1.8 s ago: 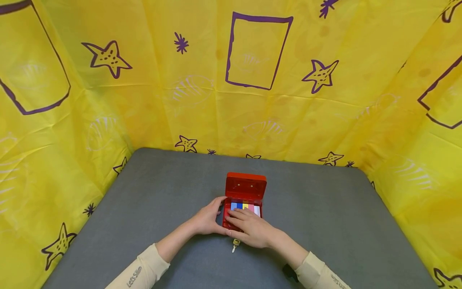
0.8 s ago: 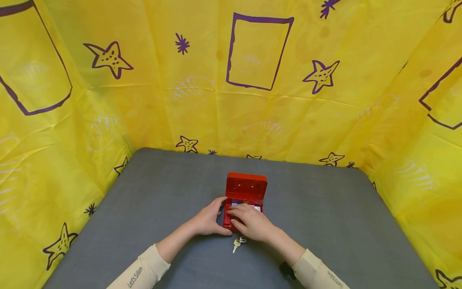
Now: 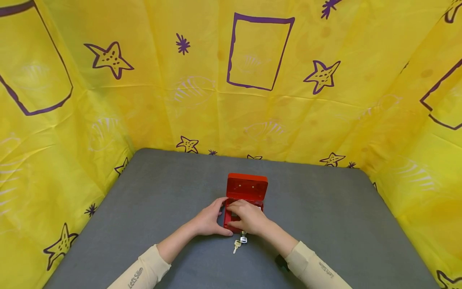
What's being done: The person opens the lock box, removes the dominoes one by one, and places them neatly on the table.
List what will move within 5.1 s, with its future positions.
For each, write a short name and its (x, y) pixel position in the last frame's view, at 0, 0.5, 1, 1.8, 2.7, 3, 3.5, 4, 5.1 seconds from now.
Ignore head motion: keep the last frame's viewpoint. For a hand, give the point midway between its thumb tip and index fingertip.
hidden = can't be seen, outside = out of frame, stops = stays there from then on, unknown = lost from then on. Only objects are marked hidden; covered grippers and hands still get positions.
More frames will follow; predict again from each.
red domino: (228, 216) (229, 216) (229, 216) (233, 216) (246, 211) (252, 210) (261, 210) (267, 210) (268, 219)
right hand: (225, 219) (224, 220) (225, 219) (229, 218) (243, 213) (250, 213) (259, 212) (266, 212) (265, 221)

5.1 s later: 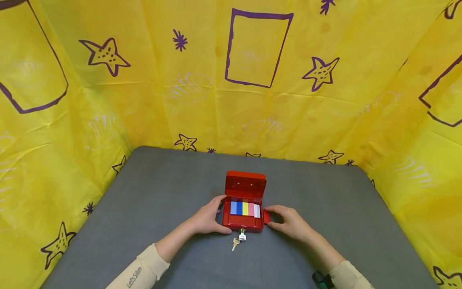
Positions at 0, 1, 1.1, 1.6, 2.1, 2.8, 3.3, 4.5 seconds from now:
right hand: (264, 219) (264, 220) (264, 220) (264, 219) (264, 216) (264, 214) (255, 215) (236, 209)

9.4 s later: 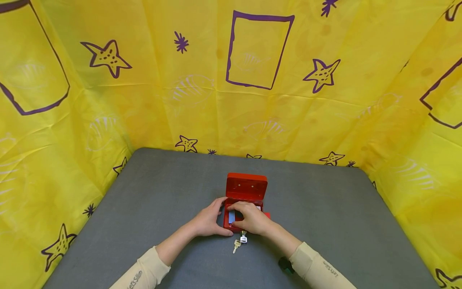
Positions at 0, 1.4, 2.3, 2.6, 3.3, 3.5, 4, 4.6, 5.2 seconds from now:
light blue domino: (232, 217) (237, 217) (245, 218) (249, 218) (263, 217) (267, 218) (274, 219) stops
right hand: (226, 218) (232, 219) (241, 221) (245, 220) (259, 219) (264, 220) (270, 221) stops

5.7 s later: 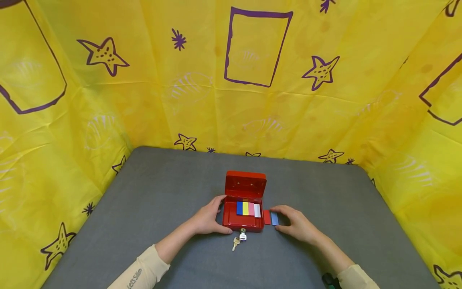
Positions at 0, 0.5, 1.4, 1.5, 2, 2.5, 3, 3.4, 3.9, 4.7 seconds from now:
right hand: (271, 221) (271, 221) (270, 217) (270, 215) (265, 213) (259, 211) (252, 210) (247, 211) (243, 212) (240, 213)

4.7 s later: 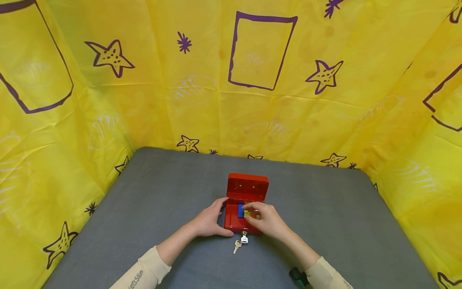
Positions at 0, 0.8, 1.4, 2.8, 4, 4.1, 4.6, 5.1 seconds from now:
dark blue domino: (241, 211) (241, 211) (241, 211) (236, 213) (231, 215) stops
right hand: (242, 215) (236, 218) (234, 220) (228, 225) (223, 229) (223, 228) (226, 222) (227, 219)

